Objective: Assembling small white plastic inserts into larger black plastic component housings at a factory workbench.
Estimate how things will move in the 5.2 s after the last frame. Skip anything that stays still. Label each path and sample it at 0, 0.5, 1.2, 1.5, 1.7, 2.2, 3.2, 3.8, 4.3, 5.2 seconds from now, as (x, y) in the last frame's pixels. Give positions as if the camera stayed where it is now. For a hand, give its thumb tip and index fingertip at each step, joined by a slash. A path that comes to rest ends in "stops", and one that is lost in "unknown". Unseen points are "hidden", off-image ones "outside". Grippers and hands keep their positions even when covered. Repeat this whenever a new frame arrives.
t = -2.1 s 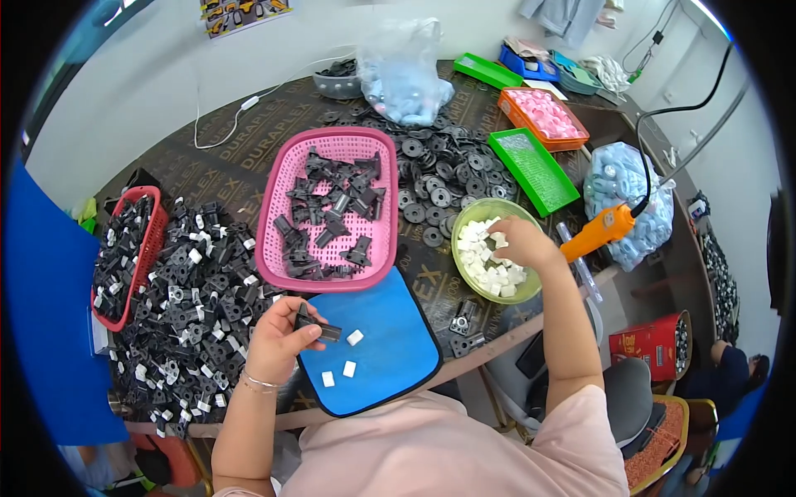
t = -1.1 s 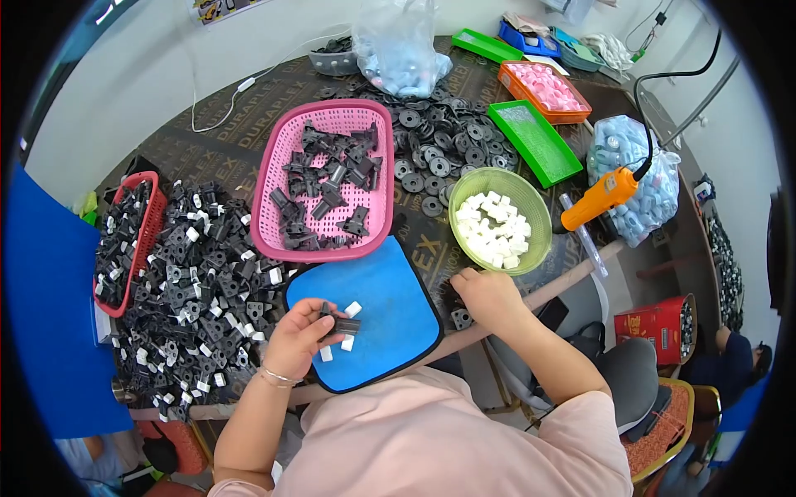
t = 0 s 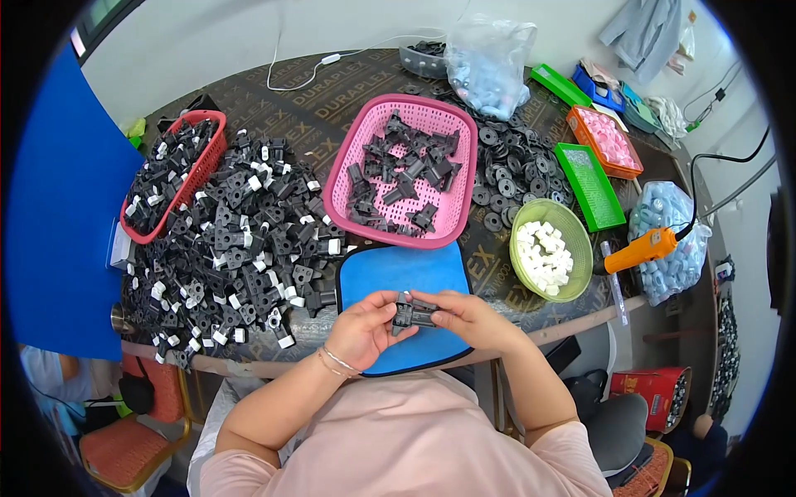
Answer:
black plastic housing: (412, 316) (414, 310) (409, 309) (406, 311) (372, 289) (379, 309) (426, 314) hidden hidden hidden
black plastic housing: hidden hidden hidden hidden hidden hidden hidden (426, 219) (475, 210) (469, 316)
left hand: (389, 305)/(400, 296) (385, 294)/(401, 290) (401, 315)/(402, 296) (401, 317)/(403, 300) (367, 294)/(367, 274) (374, 314)/(378, 296) (413, 321)/(420, 307) (277, 253)/(279, 217) (378, 223)/(393, 212) (431, 284)/(437, 258)
right hand: (434, 318)/(419, 294) (419, 330)/(421, 296) (425, 319)/(425, 301) (421, 322)/(421, 310) (409, 331)/(408, 311) (412, 324)/(411, 307) (424, 322)/(423, 311) (439, 207)/(427, 199) (471, 226)/(475, 206) (471, 329)/(472, 308)

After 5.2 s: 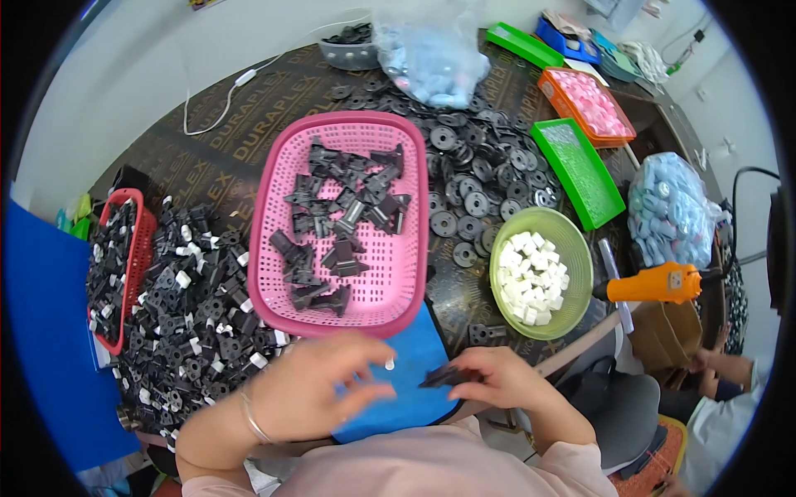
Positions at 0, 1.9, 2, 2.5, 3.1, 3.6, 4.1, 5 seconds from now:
black plastic housing: (448, 376) (428, 403) (404, 390) (399, 378) (402, 384) (385, 360) (412, 359) hidden
small white plastic insert: hidden hidden hidden hidden (539, 287) (405, 360) hidden hidden
left hand: (385, 395)/(388, 359) (424, 409)/(427, 391) (401, 401)/(404, 380) (387, 396)/(392, 365) (395, 393)/(398, 370) (386, 380)/(388, 359) (398, 375)/(401, 363) (200, 354)/(158, 321)
right hand: (450, 399)/(449, 371) (489, 401)/(484, 377) (628, 336)/(622, 329) (636, 344)/(624, 346) (547, 292)/(545, 279) (412, 368)/(406, 354) (407, 366)/(407, 353) (409, 373)/(406, 358)

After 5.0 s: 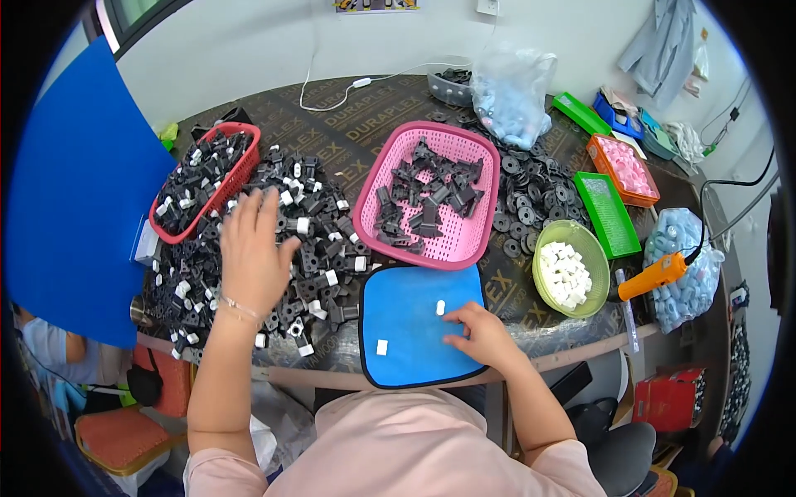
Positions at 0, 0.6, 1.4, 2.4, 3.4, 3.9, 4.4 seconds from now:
pink basket of black parts: (428, 195) (429, 197) (434, 200) (445, 204) (432, 215) stops
black plastic piece: hidden hidden hidden (467, 206) (478, 73) hidden hidden
bunch of black plastic housings: hidden hidden (423, 228) (423, 228) (423, 228) (416, 238) (443, 168)
left hand: (292, 245)/(279, 199) (374, 239)/(368, 220) (369, 264)/(362, 236) (374, 276)/(366, 243) (384, 279)/(374, 255) stops
right hand: (449, 335)/(450, 320) (464, 260)/(470, 237) (472, 285)/(483, 253) (477, 223)/(469, 198) (473, 88)/(475, 77) (424, 271)/(389, 250) (454, 168)/(450, 147)

